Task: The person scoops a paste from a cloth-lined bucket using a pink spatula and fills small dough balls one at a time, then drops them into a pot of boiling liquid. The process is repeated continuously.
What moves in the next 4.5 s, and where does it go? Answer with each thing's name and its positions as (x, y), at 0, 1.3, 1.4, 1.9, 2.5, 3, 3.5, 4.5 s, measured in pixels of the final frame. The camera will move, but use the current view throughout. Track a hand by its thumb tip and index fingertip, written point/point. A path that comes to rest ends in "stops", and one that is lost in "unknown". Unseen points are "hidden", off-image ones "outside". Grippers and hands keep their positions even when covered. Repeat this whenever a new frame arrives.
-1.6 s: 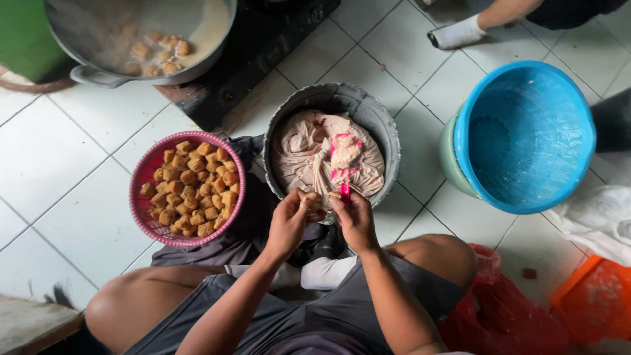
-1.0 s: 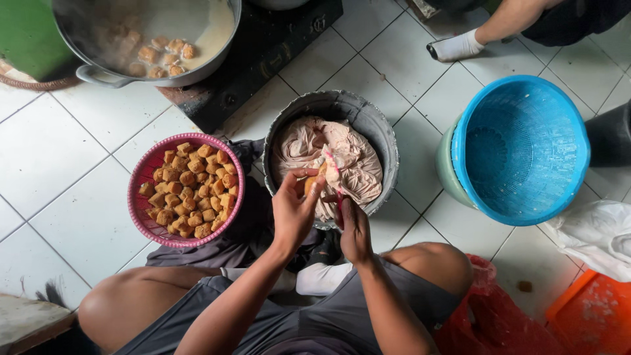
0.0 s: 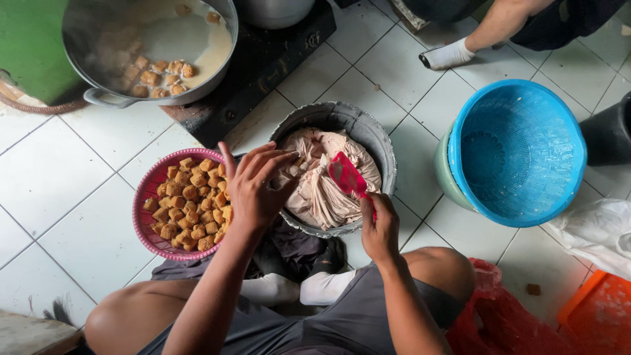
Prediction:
pink spatula: (351, 180) (333, 205) (321, 208) (346, 176) (331, 178) (332, 180) (334, 147) (334, 151)
golden dough ball: (287, 174) (189, 102) hidden hidden hidden hidden hidden hidden
golden dough ball: hidden hidden hidden hidden (318, 200) (311, 206) (297, 248) (285, 194)
left hand: (295, 179)/(293, 159) (203, 104)/(191, 98) (192, 113)/(151, 104) (216, 204)/(211, 196) (306, 213)/(305, 201) (301, 215)/(304, 211) (295, 248)/(288, 247) (281, 196)/(284, 200)
right hand: (364, 198)/(362, 194) (349, 218)/(335, 230) (338, 219)/(323, 232) (356, 193)/(335, 203) (316, 207)/(317, 201) (323, 210)/(324, 200) (340, 152)/(339, 151) (339, 172)/(334, 172)

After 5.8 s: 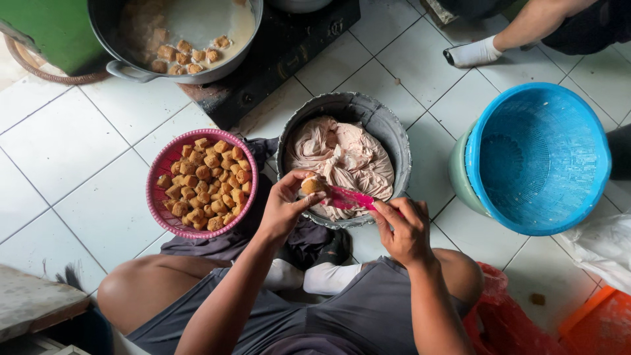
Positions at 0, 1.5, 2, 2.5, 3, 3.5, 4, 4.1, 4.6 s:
pink spatula: (353, 198) (346, 194) (371, 184) (363, 183) (339, 176) (352, 178) (350, 172) (338, 188) (344, 178)
golden dough ball: hidden hidden hidden hidden (313, 200) (324, 199) (313, 183) (309, 180) (324, 184)
left hand: (321, 195)/(317, 177) (212, 136)/(205, 130) (221, 206)/(214, 196) (214, 184)/(209, 177) (307, 205)/(308, 202) (317, 201)/(317, 205) (308, 181)/(314, 184) (310, 175)/(313, 179) (320, 196)/(322, 172)
right hand: (372, 212)/(375, 202) (357, 209)/(340, 216) (375, 200)/(362, 204) (361, 205)/(351, 208) (315, 208)/(322, 197) (335, 201)/(334, 198) (347, 196)/(337, 205) (352, 199)/(333, 212) (356, 191)/(354, 184)

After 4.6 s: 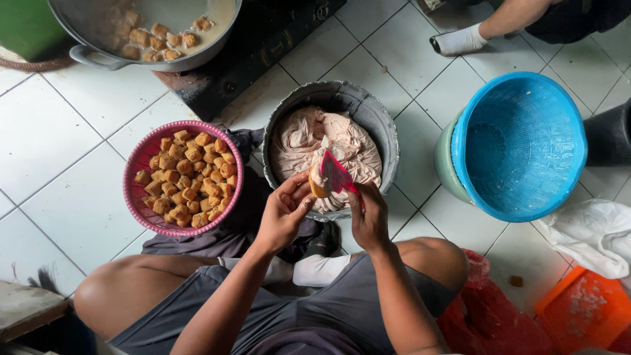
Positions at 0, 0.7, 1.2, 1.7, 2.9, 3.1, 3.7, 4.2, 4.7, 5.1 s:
pink spatula: (339, 177) (344, 186) (330, 189) (324, 199) (341, 180) (349, 179) (366, 177) (333, 191) (356, 192) (346, 188)
golden dough ball: (318, 184) (291, 156) (312, 175) (219, 112) hidden hidden hidden hidden hidden hidden
golden dough ball: hidden hidden hidden hidden (267, 173) (330, 197) (330, 205) (320, 187) (313, 177) (320, 202)
left hand: (315, 197)/(316, 172) (287, 166)/(292, 137) (307, 181)/(300, 158) (211, 114)/(216, 112) (254, 168)/(267, 162) (329, 201)/(332, 185) (323, 208)/(328, 206) (322, 197)/(319, 191) (309, 194)/(316, 174) (321, 216)/(317, 180)
right hand: (352, 192)/(349, 184) (360, 200)/(363, 193) (344, 205)/(330, 212) (337, 211)/(324, 218) (330, 212)/(327, 207) (329, 207)/(331, 196) (341, 200)/(341, 197) (343, 206)/(326, 210) (365, 210)/(363, 210) (357, 203)/(356, 202)

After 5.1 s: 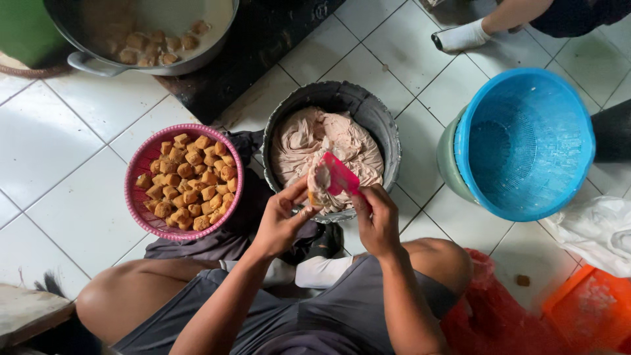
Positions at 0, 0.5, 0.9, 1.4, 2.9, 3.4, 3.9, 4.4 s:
pink spatula: (343, 178) (342, 175) (327, 175) (312, 191) (330, 126) (336, 130) (322, 158) (327, 165)
golden dough ball: (317, 193) (289, 163) (285, 161) (270, 149) hidden hidden hidden hidden
left hand: (319, 207)/(315, 172) (296, 171)/(287, 154) (291, 167)/(294, 149) (274, 152)/(278, 150) (224, 198)/(209, 194) (209, 202)/(190, 198) (293, 189)/(298, 183) (303, 184)/(305, 177)
right hand: (354, 194)/(353, 193) (355, 193)/(358, 190) (346, 196)/(348, 192) (326, 202)/(315, 215) (329, 130)/(336, 137) (340, 148)/(337, 151) (314, 185)/(312, 181) (317, 188)/(314, 188)

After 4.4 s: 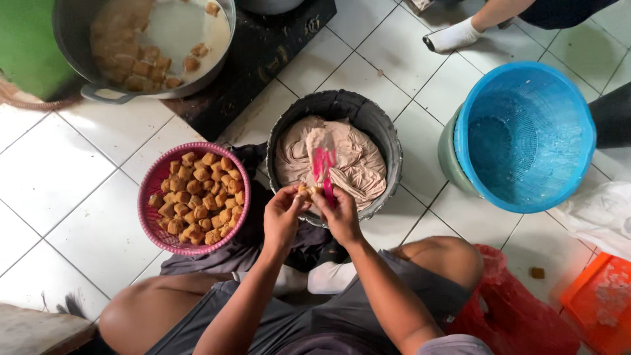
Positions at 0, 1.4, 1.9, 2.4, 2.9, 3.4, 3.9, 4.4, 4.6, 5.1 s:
pink spatula: (324, 174) (313, 171) (325, 180) (322, 174) (318, 171) (340, 148) (327, 130) (327, 137) (338, 141) (337, 141)
golden dough ball: (307, 192) (295, 174) (293, 169) (288, 165) (262, 149) hidden hidden hidden hidden hidden
left hand: (302, 194)/(304, 187) (283, 189)/(287, 154) (303, 173)/(295, 158) (291, 168)/(291, 151) (264, 151)/(259, 139) (174, 89)/(158, 80) (219, 193)/(209, 184) (210, 200)/(208, 190) (206, 197)/(197, 185) (308, 161)/(309, 162)
right hand: (316, 197)/(314, 197) (325, 189)/(322, 184) (344, 195)/(345, 186) (343, 195)/(342, 187) (333, 187)/(317, 197) (352, 164)/(344, 168) (334, 139)/(338, 138) (337, 144)/(331, 148) (344, 157)/(338, 160) (317, 171)/(323, 165)

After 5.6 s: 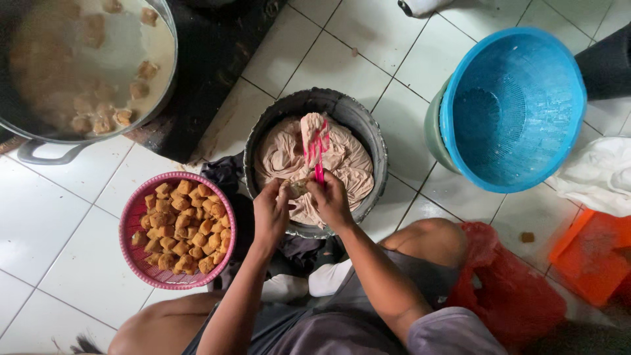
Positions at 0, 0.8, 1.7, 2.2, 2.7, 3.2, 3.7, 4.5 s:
pink spatula: (317, 153) (305, 164) (309, 176) (319, 177) (321, 138) (302, 144) (315, 166) (331, 165)
golden dough ball: (297, 187) (283, 155) (267, 171) (127, 147) hidden hidden hidden hidden
golden dough ball: hidden hidden hidden hidden hidden hidden (248, 213) (312, 202)
left hand: (286, 185)/(293, 187) (280, 166)/(285, 153) (276, 169)/(271, 162) (115, 143)/(123, 143) (216, 226)/(190, 217) (200, 229)/(193, 228) (244, 209)/(246, 212) (304, 203)/(309, 200)
right hand: (309, 184)/(308, 184) (320, 188)/(315, 184) (327, 191)/(329, 181) (331, 193)/(321, 198) (330, 148)/(330, 144) (307, 146)/(310, 152) (320, 180)/(317, 186) (321, 195)/(315, 200)

